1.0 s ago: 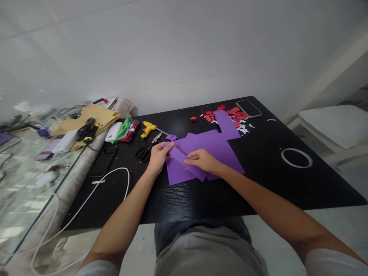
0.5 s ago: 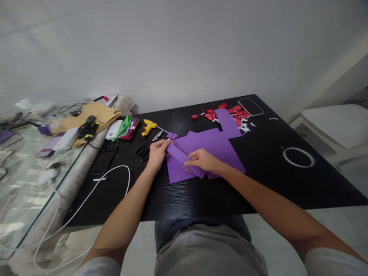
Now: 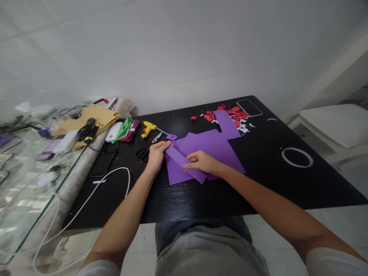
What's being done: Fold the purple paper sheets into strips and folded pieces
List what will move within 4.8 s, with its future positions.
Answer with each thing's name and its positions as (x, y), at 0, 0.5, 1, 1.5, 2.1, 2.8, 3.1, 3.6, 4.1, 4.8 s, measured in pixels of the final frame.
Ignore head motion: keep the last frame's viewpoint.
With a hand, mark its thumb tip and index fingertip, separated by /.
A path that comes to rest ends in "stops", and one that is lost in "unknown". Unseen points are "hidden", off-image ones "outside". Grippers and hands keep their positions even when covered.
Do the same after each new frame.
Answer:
folded purple paper strip: (186, 164) (192, 165) (191, 164) (190, 168) (176, 175) (170, 177) (171, 175) (185, 150) (173, 178) (169, 177)
left hand: (173, 141)/(173, 147) (177, 143)/(177, 147) (180, 146)/(179, 150) (183, 147)/(181, 152) (187, 153)/(185, 155) (192, 158)/(187, 158) (190, 156)/(187, 158) (187, 156)/(181, 161) (187, 155)/(187, 158) (189, 152)/(186, 158)
right hand: (181, 167)/(183, 165) (186, 152)/(187, 154) (185, 152)/(186, 153) (184, 154)/(186, 155) (180, 162)/(186, 164) (186, 150)/(190, 153) (188, 148)/(192, 151) (201, 133)/(205, 138) (188, 149)/(191, 152) (186, 152)/(187, 149)

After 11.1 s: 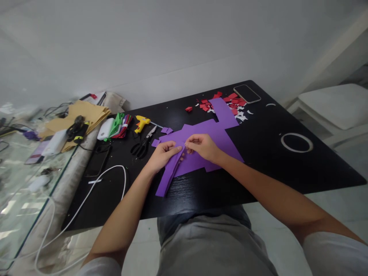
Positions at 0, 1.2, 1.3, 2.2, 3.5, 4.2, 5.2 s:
folded purple paper strip: (170, 172) (175, 158) (175, 158) (186, 142) (194, 164) (200, 173) (202, 173)
left hand: (184, 148)/(180, 152) (186, 150)/(180, 153) (186, 150)/(181, 153) (185, 151)/(180, 154) (182, 142)/(176, 147) (189, 149)/(183, 151) (191, 152)/(186, 157)
right hand: (184, 145)/(186, 146) (189, 131)/(192, 137) (185, 135)/(190, 141) (191, 129)/(196, 136) (179, 150)/(183, 153) (182, 145)/(186, 145) (183, 145)/(183, 142)

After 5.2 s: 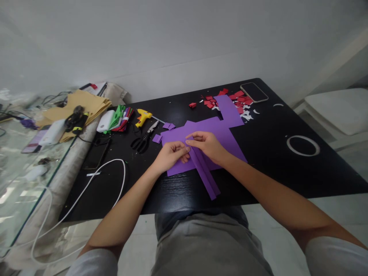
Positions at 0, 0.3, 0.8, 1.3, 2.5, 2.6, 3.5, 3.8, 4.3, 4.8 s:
folded purple paper strip: (204, 172) (205, 172) (202, 171) (202, 172) (205, 174) (205, 174) (203, 172) (201, 173) (202, 169) (199, 163)
left hand: (193, 149)/(188, 154) (193, 147)/(188, 154) (194, 149)/(188, 153) (194, 151)/(188, 154) (183, 144)/(182, 141) (184, 144)/(184, 143) (183, 142)/(181, 146) (182, 142)/(181, 146) (181, 140)/(179, 145) (180, 138)/(178, 144)
right hand: (186, 142)/(185, 139) (186, 142)/(186, 138) (186, 141)/(187, 137) (186, 141)/(187, 138) (185, 143)/(186, 136) (185, 144)/(186, 137) (184, 145)/(187, 138) (183, 145)/(185, 139) (180, 144)/(185, 149) (179, 147)/(183, 152)

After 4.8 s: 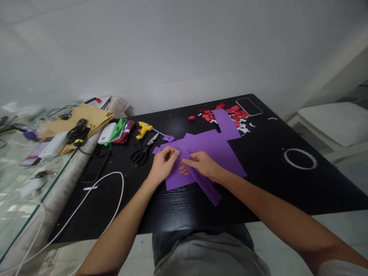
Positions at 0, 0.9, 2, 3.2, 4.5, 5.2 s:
folded purple paper strip: (199, 177) (192, 167) (194, 166) (194, 168) stops
left hand: (180, 152)/(178, 157) (176, 147)/(173, 154) (184, 156)/(176, 153) (184, 158)/(177, 149) (181, 150)/(176, 160) (185, 156)/(178, 159)

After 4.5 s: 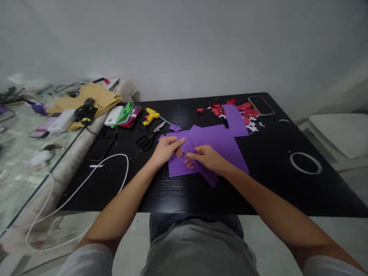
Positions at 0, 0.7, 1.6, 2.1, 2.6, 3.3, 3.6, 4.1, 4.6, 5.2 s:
folded purple paper strip: (198, 160) (198, 159) (187, 149) (184, 144) (184, 145) (198, 161) (199, 162) (203, 168) (205, 170) (206, 170)
left hand: (188, 139)/(182, 149) (191, 146)/(183, 148) (186, 144)/(181, 148) (186, 141)/(180, 147) (173, 130)/(170, 138) (189, 141)/(182, 145) (189, 141)/(182, 146) (191, 143)/(185, 148) (191, 145)/(186, 150) (192, 146)/(187, 151)
right hand: (184, 154)/(186, 159) (185, 152)/(185, 157) (186, 155)/(187, 160) (186, 154)/(186, 159) (185, 155)/(186, 159) (184, 152)/(186, 156) (184, 153)/(186, 156) (186, 149)/(187, 154) (188, 147)/(192, 151) (190, 147)/(194, 151)

